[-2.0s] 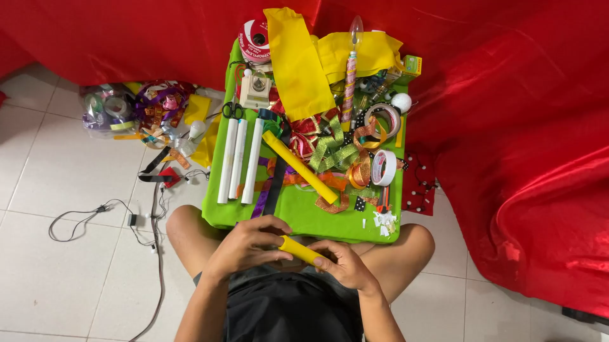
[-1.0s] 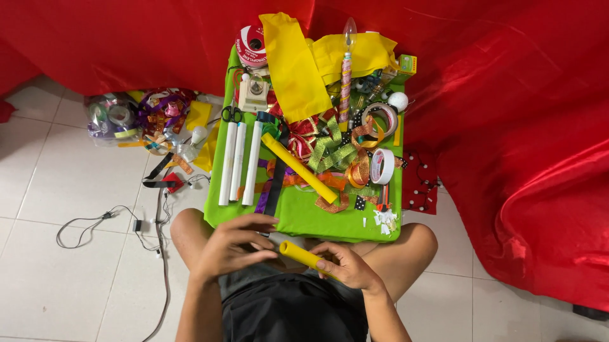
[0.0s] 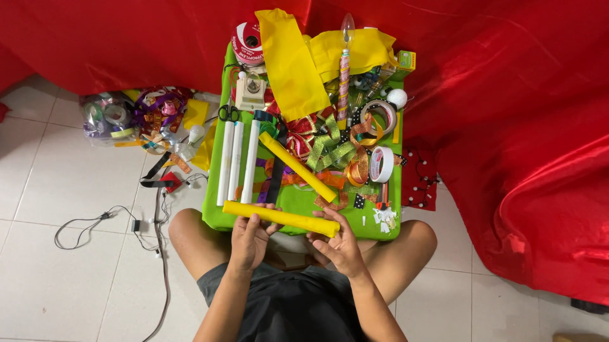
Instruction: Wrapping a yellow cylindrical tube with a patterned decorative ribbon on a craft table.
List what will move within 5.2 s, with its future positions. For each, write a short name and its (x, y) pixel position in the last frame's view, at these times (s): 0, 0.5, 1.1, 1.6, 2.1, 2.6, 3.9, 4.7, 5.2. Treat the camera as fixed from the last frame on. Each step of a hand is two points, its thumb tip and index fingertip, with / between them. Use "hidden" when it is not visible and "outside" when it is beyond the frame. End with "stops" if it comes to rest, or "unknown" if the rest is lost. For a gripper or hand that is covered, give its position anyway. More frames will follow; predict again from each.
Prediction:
yellow wrapped tube: (281, 219) (294, 224) (292, 243) (289, 236) (285, 241) (291, 244) (297, 249) (305, 246) (303, 249)
left hand: (254, 214)/(263, 204) (293, 268)/(295, 256) (305, 252)/(305, 233) (303, 241)/(300, 221) (301, 248)/(300, 229) (300, 253)/(299, 236) (304, 259)/(304, 244) (306, 255)/(309, 243) (306, 256)/(310, 247)
right hand: (314, 245)/(325, 208) (326, 241)/(332, 226) (333, 240)/(324, 220) (322, 243)/(331, 223) (321, 240)/(327, 229) (322, 242)/(326, 231) (333, 236)/(330, 233) (329, 240)/(327, 228) (327, 235)/(327, 227)

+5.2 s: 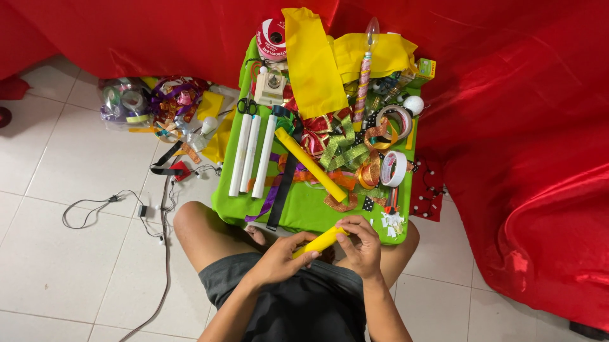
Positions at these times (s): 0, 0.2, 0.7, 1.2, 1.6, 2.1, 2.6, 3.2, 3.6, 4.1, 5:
yellow wrapped tube: (312, 248) (312, 246) (309, 247) (299, 240) (323, 202) (304, 203) (306, 201) (305, 201) (301, 200) (306, 194) (289, 189)
left hand: (315, 255)/(319, 247) (315, 254)/(318, 243) (313, 256)/(316, 242) (314, 250)/(319, 233) (326, 223)/(326, 202) (303, 198)/(304, 182) (307, 197)/(308, 178) (313, 209)/(307, 180) (308, 208)/(304, 180) (311, 203)/(312, 181) (288, 194)/(285, 175)
right hand: (337, 236)/(337, 229) (338, 236)/(339, 233) (347, 241)/(350, 224) (337, 248)/(331, 233) (340, 229)/(336, 218) (321, 227)/(315, 217) (317, 227)/(315, 214) (317, 229)/(314, 215) (315, 232)/(314, 216) (319, 223)/(319, 209) (325, 191)/(328, 177)

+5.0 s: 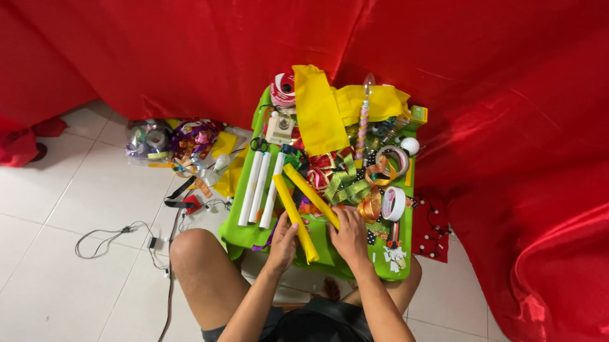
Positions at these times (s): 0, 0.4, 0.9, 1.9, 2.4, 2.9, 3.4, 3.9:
yellow wrapped tube: (296, 219) (297, 220) (274, 190) (266, 194) stops
yellow wrapped tube: (315, 199) (319, 193) (339, 220) (315, 230) (312, 228) (310, 227) (313, 227) (308, 231)
left hand: (295, 223)/(292, 205) (296, 226)/(295, 209) (272, 213)/(268, 195) (317, 243)/(323, 226) (319, 227)/(323, 221) (317, 229)/(317, 223) (309, 222)/(314, 218) (303, 222)/(303, 214)
right hand: (330, 223)/(333, 209) (336, 216)/(338, 209) (351, 249)/(340, 241) (335, 259)/(327, 259) (316, 262)/(317, 267) (312, 256)/(312, 249) (325, 253)/(317, 247) (326, 254)/(315, 247)

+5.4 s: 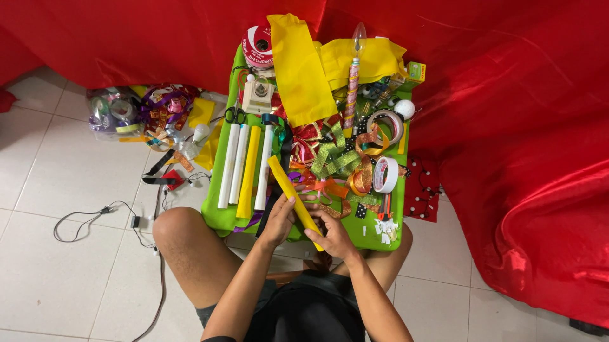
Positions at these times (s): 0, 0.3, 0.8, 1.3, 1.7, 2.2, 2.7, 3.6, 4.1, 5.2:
yellow wrapped tube: (297, 203) (293, 208) (286, 208) (308, 250) (305, 238) (276, 203) (271, 203) (299, 206) (299, 206) (301, 215)
left hand: (293, 196)/(304, 184) (279, 191)/(286, 179) (262, 189)/(282, 181) (315, 255)/(320, 238) (311, 247)/(316, 221) (247, 190)/(252, 180) (240, 193)/(245, 181) (286, 195)/(279, 191) (287, 195)/(281, 186) (290, 196)/(282, 195)
right hand: (306, 232)/(306, 218) (305, 234)/(305, 220) (303, 240)/(303, 223) (306, 245)/(305, 226) (308, 241)/(308, 219) (351, 212)/(317, 212) (326, 221)/(317, 212) (309, 232)/(304, 230) (307, 232)/(304, 230) (307, 237)/(305, 227)

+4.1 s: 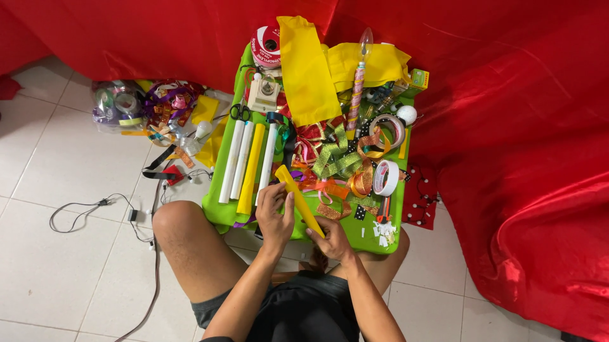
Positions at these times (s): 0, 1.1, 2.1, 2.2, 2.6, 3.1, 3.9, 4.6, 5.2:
yellow wrapped tube: (301, 203) (302, 212) (302, 213) (302, 213) (304, 214) (302, 214) (311, 227) (305, 223) (300, 220)
left hand: (290, 191)/(285, 182) (292, 192)/(285, 192) (294, 195)/(279, 185) (295, 195)/(279, 186) (296, 192)/(286, 192) (292, 194)/(281, 191) (305, 233)/(295, 210) (296, 218)/(285, 219) (287, 209)/(273, 209)

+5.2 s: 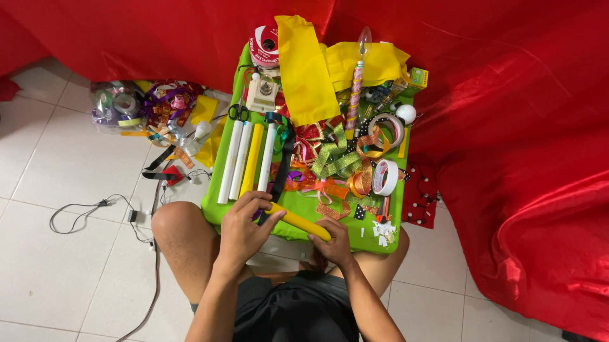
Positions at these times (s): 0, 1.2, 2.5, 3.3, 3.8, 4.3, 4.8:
yellow wrapped tube: (298, 221) (296, 225) (285, 203) (291, 205) (281, 206) (282, 207) (275, 203)
thin orange ribbon: (373, 146) (373, 146) (373, 146) (367, 136) (328, 183) (325, 184) (322, 183)
left hand: (285, 211)/(270, 211) (286, 230)/(282, 214) (286, 201)/(296, 199) (294, 205)/(302, 202) (293, 209)/(291, 208) (300, 211)/(288, 209) (294, 204)/(281, 204)
right hand: (308, 234)/(311, 231) (307, 234)/(312, 227) (336, 178)/(337, 169) (356, 131)/(361, 130) (323, 192)/(323, 182) (303, 226)/(304, 217) (311, 227)/(314, 219)

